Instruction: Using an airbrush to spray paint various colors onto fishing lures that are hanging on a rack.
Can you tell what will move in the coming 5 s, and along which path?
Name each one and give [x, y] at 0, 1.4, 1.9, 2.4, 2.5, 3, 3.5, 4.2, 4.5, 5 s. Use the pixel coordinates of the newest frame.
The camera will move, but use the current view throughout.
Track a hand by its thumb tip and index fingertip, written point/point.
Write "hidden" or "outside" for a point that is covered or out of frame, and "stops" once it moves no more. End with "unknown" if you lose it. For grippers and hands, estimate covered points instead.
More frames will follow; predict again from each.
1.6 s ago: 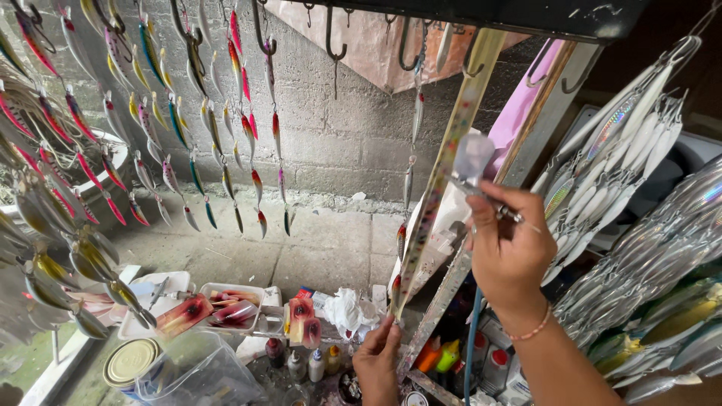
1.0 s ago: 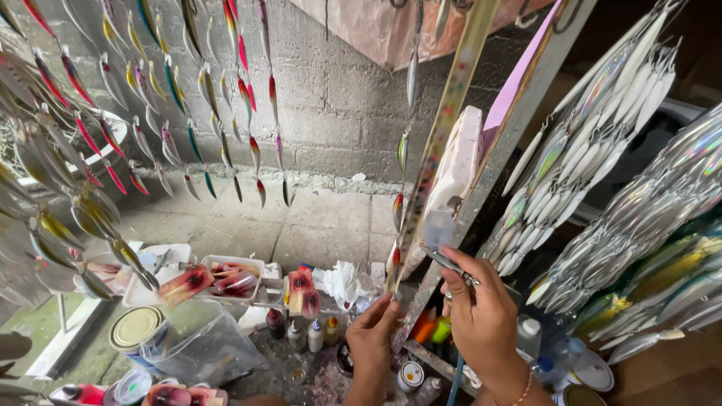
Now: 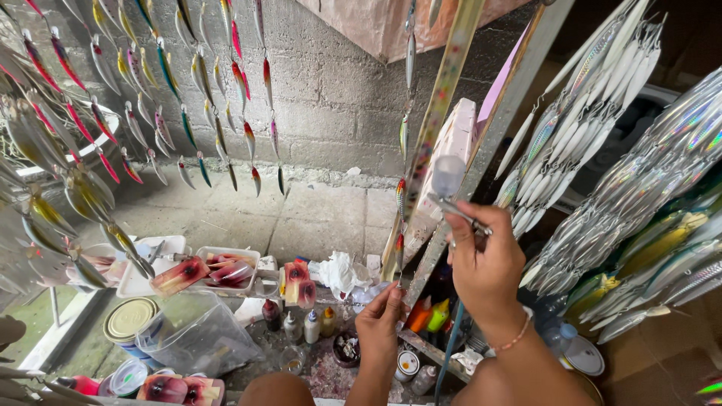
airbrush with clear paint cup: [453, 210] [450, 243] [450, 250] [456, 241] [449, 247] [453, 247] [454, 232] [450, 245] [465, 190] [451, 219]
right hand: [452, 225]/[462, 212] [451, 254]/[454, 238] [452, 263]/[457, 246] [455, 254]/[463, 239] [451, 261]/[456, 244] [452, 257]/[460, 242] [454, 244]/[465, 232] [447, 255]/[454, 242] [461, 205]/[471, 194] [448, 234]/[461, 221]

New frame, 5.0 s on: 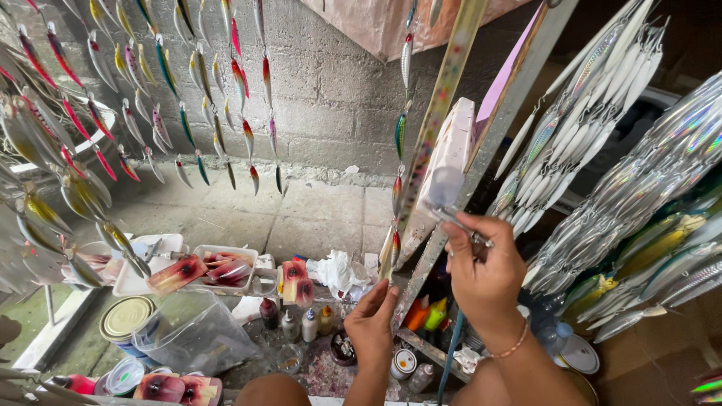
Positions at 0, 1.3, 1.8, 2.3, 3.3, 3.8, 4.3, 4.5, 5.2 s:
airbrush with clear paint cup: [451, 220] [438, 276] [437, 289] [439, 293] [445, 284] [450, 270] [455, 256] [446, 288] [443, 292]
left hand: [397, 291]/[386, 279] [395, 292]/[383, 282] [399, 294]/[387, 282] [399, 293]/[392, 282] [397, 294]/[394, 283] [395, 292]/[407, 295] [391, 290]/[408, 299] [390, 290]/[411, 296] [387, 290]/[408, 302]
right hand: [449, 235]/[462, 222] [438, 293]/[446, 277] [435, 301]/[442, 285] [441, 305]/[444, 287] [443, 299]/[452, 284] [449, 285]/[456, 269] [453, 274]/[460, 257] [445, 301]/[453, 286] [443, 306]/[448, 288]

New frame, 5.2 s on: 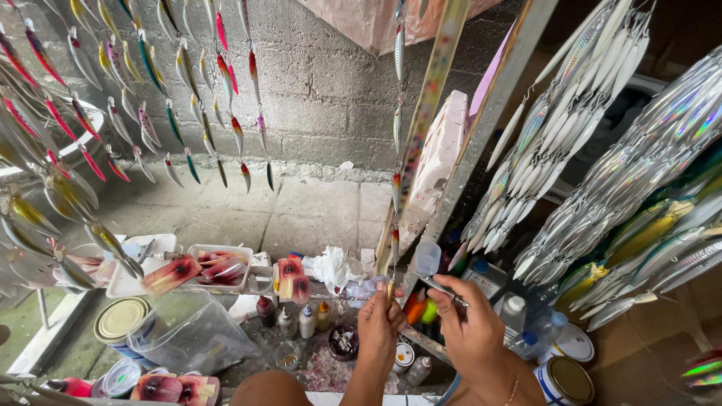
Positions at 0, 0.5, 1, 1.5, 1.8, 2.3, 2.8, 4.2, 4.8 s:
airbrush with clear paint cup: [435, 285] [439, 262] [431, 287] [444, 268] [438, 268] [428, 240] [430, 286] [441, 250] [429, 220]
small hook tool with yellowish handle: [390, 290] [392, 288] [392, 284] [391, 285] [394, 284] [392, 285] [394, 287] [387, 281] [374, 288]
left hand: [381, 285]/[402, 297] [382, 286]/[403, 297] [394, 291]/[398, 286] [395, 291]/[393, 286] [397, 292]/[393, 285] [397, 292]/[393, 285] [399, 293]/[394, 286] [391, 289]/[383, 280] [378, 295]/[370, 286]
right hand: [435, 299]/[441, 281] [437, 273]/[445, 258] [432, 301]/[439, 286] [440, 283]/[450, 269] [434, 285]/[446, 270] [425, 249]/[432, 237] [431, 297]/[436, 280] [437, 267]/[445, 251] [425, 233]/[437, 216]

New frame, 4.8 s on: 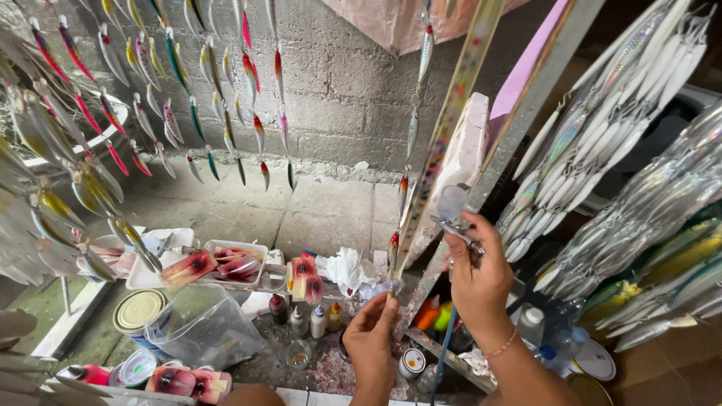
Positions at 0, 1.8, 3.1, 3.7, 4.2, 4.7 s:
airbrush with clear paint cup: [453, 230] [358, 261] stops
string of silver, teal and red-headed lures: [412, 133] [402, 134] [419, 115] [325, 113] [302, 112] [320, 84]
metal tweezers: hidden hidden [468, 8] [361, 14] [323, 11] outside
small hook tool with yellowish handle: [390, 294] [356, 291] [381, 275] [360, 294] [345, 307] [351, 309]
left hand: [394, 302]/[386, 292] [364, 295]/[350, 288] [384, 278]/[381, 275] [342, 308]/[334, 307] [351, 309]/[343, 315] [364, 309]/[351, 313]
right hand: [448, 243]/[461, 224] [402, 301]/[399, 307] [472, 16]/[490, 65] [365, 23]/[395, 62] [327, 21]/[354, 53] outside/[379, 24]

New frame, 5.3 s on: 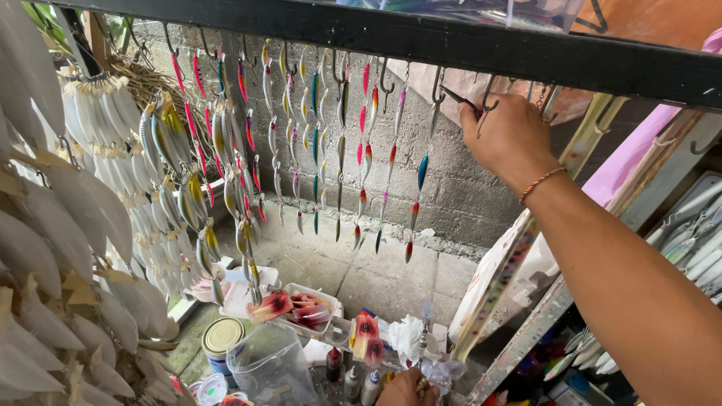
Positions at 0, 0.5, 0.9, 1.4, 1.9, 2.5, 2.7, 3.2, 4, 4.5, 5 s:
string of pink, red-headed and dark lures: [391, 161] [391, 161] [391, 161] [391, 161] [397, 154] [445, 199] [464, 219] [497, 204] [491, 197] [497, 202] [498, 198]
metal tweezers: [458, 98] [456, 103] [443, 115] [416, 92] [426, 88] [490, 128] [506, 153] [548, 149] [543, 136] stops
small hook tool with yellowish handle: [421, 382] [421, 381] [413, 367] [407, 364] [408, 362] [421, 365] [430, 366] stops
left hand: [436, 389]/[421, 390] [436, 385]/[421, 389] [426, 360]/[418, 369] [416, 355]/[414, 367] [418, 354]/[416, 362] [433, 354]/[433, 372] [443, 356]/[440, 375] stops
right hand: [463, 108]/[480, 128] [463, 114]/[484, 143] [452, 129]/[459, 134] [426, 105]/[440, 118] [430, 97]/[447, 127] [498, 140]/[508, 163] [514, 163]/[526, 194] [553, 153]/[545, 184] [552, 145]/[546, 175] stops

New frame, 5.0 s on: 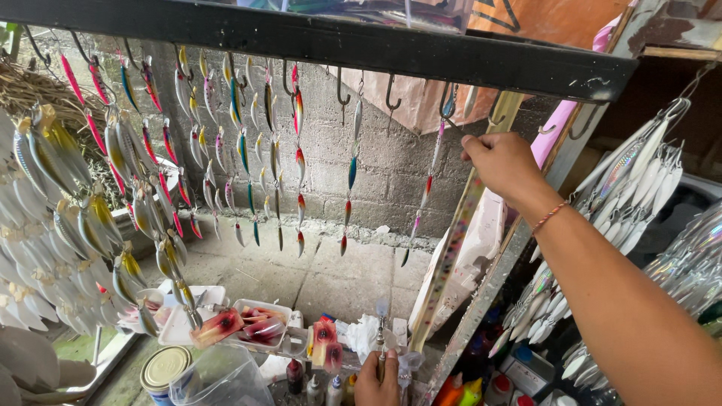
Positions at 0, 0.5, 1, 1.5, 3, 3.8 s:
string of pink, red-headed and dark lures: [426, 192] [424, 195] [422, 196] [424, 199] [438, 219] [440, 218]
metal tweezers: [458, 131] [457, 132] [455, 137] [434, 265] [457, 314] [463, 311]
small hook tool with yellowish handle: [381, 364] [381, 363] [381, 365] [381, 356] [408, 402] outside
left hand: [392, 352]/[390, 374] [391, 353]/[389, 373] [391, 353]/[390, 373] [383, 362]/[400, 356] [409, 379]/[418, 377] [421, 386]/[430, 386]
right hand: [465, 138]/[464, 167] [464, 141]/[463, 169] [461, 145]/[459, 172] [417, 265]/[421, 265] [426, 323]/[419, 322] [429, 324]/[423, 321]

